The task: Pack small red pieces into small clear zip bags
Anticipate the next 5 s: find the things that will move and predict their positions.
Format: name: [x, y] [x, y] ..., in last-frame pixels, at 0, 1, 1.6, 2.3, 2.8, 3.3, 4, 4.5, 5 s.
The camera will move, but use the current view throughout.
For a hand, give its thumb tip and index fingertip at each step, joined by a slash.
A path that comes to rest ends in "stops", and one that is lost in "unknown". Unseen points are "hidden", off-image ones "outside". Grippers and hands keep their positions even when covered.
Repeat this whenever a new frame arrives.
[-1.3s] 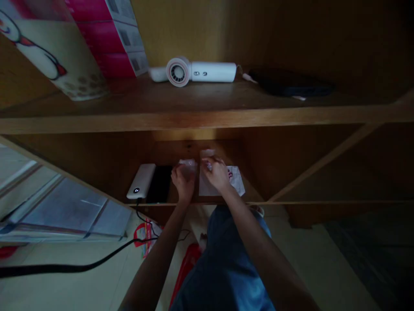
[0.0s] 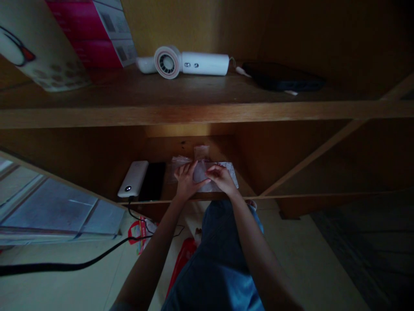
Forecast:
left hand: [205, 178]/[198, 161] [207, 179]/[201, 166] [207, 181]/[202, 169] [206, 180]/[202, 164] [208, 181]/[204, 167] stops
right hand: [206, 173]/[207, 174] [207, 174]/[206, 175] [229, 168]/[227, 165] [225, 166]/[224, 166] [212, 170]/[211, 171] [224, 167]/[223, 167] [224, 176]/[225, 176] [217, 172]/[216, 174] [213, 170]/[212, 173]

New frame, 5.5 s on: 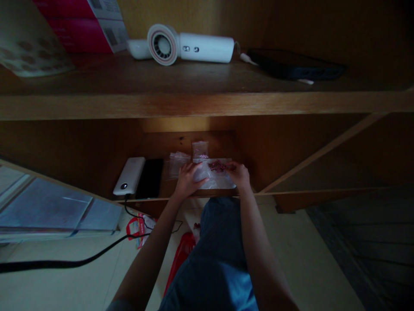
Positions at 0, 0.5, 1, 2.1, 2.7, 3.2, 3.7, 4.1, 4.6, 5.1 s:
right hand: [225, 168]/[226, 166] [226, 168]/[225, 167] [221, 167]/[218, 167] [222, 171]/[221, 168] [220, 173]/[221, 171] [221, 173]/[221, 172] [220, 170]/[219, 169] [214, 169]/[213, 169] [220, 169]/[218, 167] [221, 173]/[219, 171]

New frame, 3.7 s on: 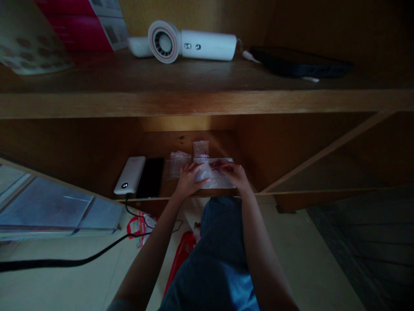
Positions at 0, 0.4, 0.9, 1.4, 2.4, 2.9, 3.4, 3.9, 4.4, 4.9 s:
right hand: [221, 169]/[220, 169] [215, 168]/[214, 169] [221, 168]/[219, 166] [221, 173]/[220, 171] [220, 172]/[218, 171] [213, 172]/[211, 171] [229, 169]/[229, 164] [228, 168]/[227, 164] [228, 168]/[228, 166] [216, 167]/[216, 167]

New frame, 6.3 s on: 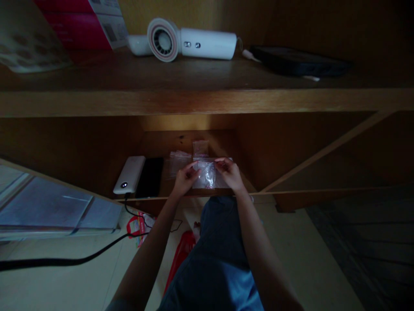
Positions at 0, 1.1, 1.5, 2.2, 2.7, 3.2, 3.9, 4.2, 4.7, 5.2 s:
small clear zip bag: [205, 174] [205, 176] [203, 176] [204, 179] [202, 179] [203, 178] [197, 172] [197, 172] [197, 170] [198, 168]
left hand: [201, 171]/[199, 163] [198, 168]/[198, 171] [198, 169]/[199, 170] [199, 170]/[200, 170] [200, 171]/[200, 171] [199, 170]/[199, 170] [195, 167]/[195, 167] [195, 167]/[195, 168] [198, 169]/[197, 166] [202, 172]/[200, 179]
right hand: [217, 164]/[214, 162] [212, 166]/[210, 160] [210, 167]/[209, 159] [208, 170]/[205, 162] [206, 169]/[204, 164] [203, 170]/[204, 159] [203, 163]/[200, 167] [202, 163]/[199, 165] [203, 163]/[200, 164] [204, 161]/[202, 162]

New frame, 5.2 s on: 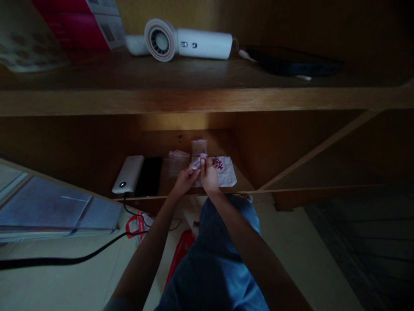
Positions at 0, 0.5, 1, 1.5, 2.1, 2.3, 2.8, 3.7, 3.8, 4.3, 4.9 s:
small clear zip bag: [197, 167] [196, 171] [195, 172] [196, 172] [198, 164] [196, 162] [198, 151] [200, 146] stops
left hand: [200, 170]/[198, 178] [195, 167]/[196, 169] [194, 167]/[194, 171] [195, 167]/[196, 171] [200, 171]/[197, 177] [194, 166]/[194, 169] [197, 159]/[196, 156] [197, 152]/[199, 146] [197, 153]/[199, 149] [179, 158]/[178, 154] [186, 167]/[179, 163]
right hand: [203, 160]/[200, 161] [201, 162]/[198, 163] [199, 163]/[195, 165] [198, 163]/[196, 165] [206, 158]/[204, 159] [203, 159]/[202, 158] [207, 154]/[210, 152] [204, 157]/[203, 150] [204, 157]/[203, 150] [210, 154]/[208, 149] [220, 156]/[218, 154]

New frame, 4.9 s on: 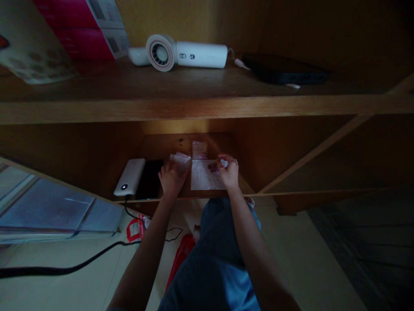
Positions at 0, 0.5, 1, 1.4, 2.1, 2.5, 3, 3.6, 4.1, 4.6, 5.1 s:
small clear zip bag: [181, 162] [185, 163] [201, 168] stops
left hand: [186, 170]/[180, 166] [187, 170]/[186, 162] [199, 175]/[203, 165] [209, 179]/[202, 158] [210, 177]/[205, 160] [208, 176]/[203, 161] [206, 177]/[203, 163] stops
right hand: [220, 159]/[217, 157] [216, 159]/[214, 157] [210, 166]/[208, 164] [209, 168]/[207, 166] [205, 169]/[205, 171] [207, 166]/[208, 170] [209, 166]/[211, 170] [226, 169]/[223, 168] [224, 168]/[222, 167] [215, 169]/[212, 169] [225, 169]/[223, 167]

